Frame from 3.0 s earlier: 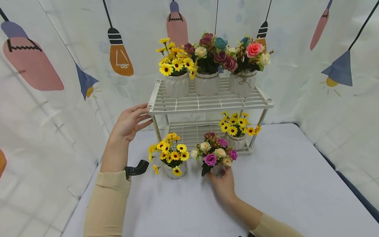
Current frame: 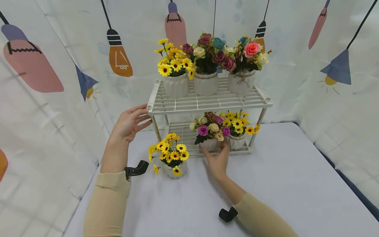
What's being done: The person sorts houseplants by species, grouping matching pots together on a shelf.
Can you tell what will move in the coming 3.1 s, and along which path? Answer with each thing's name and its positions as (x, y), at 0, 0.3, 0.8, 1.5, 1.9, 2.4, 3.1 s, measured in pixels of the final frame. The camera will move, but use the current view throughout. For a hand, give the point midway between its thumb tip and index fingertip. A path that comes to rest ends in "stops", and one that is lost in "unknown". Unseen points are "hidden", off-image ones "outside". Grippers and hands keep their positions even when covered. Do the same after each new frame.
white pot of yellow sunflowers: (172, 156) (172, 156) (172, 156) (172, 156) (175, 159) (188, 144) (182, 134)
right hand: (207, 145) (203, 155) (180, 164) (171, 162) (177, 164) (185, 153) (178, 142)

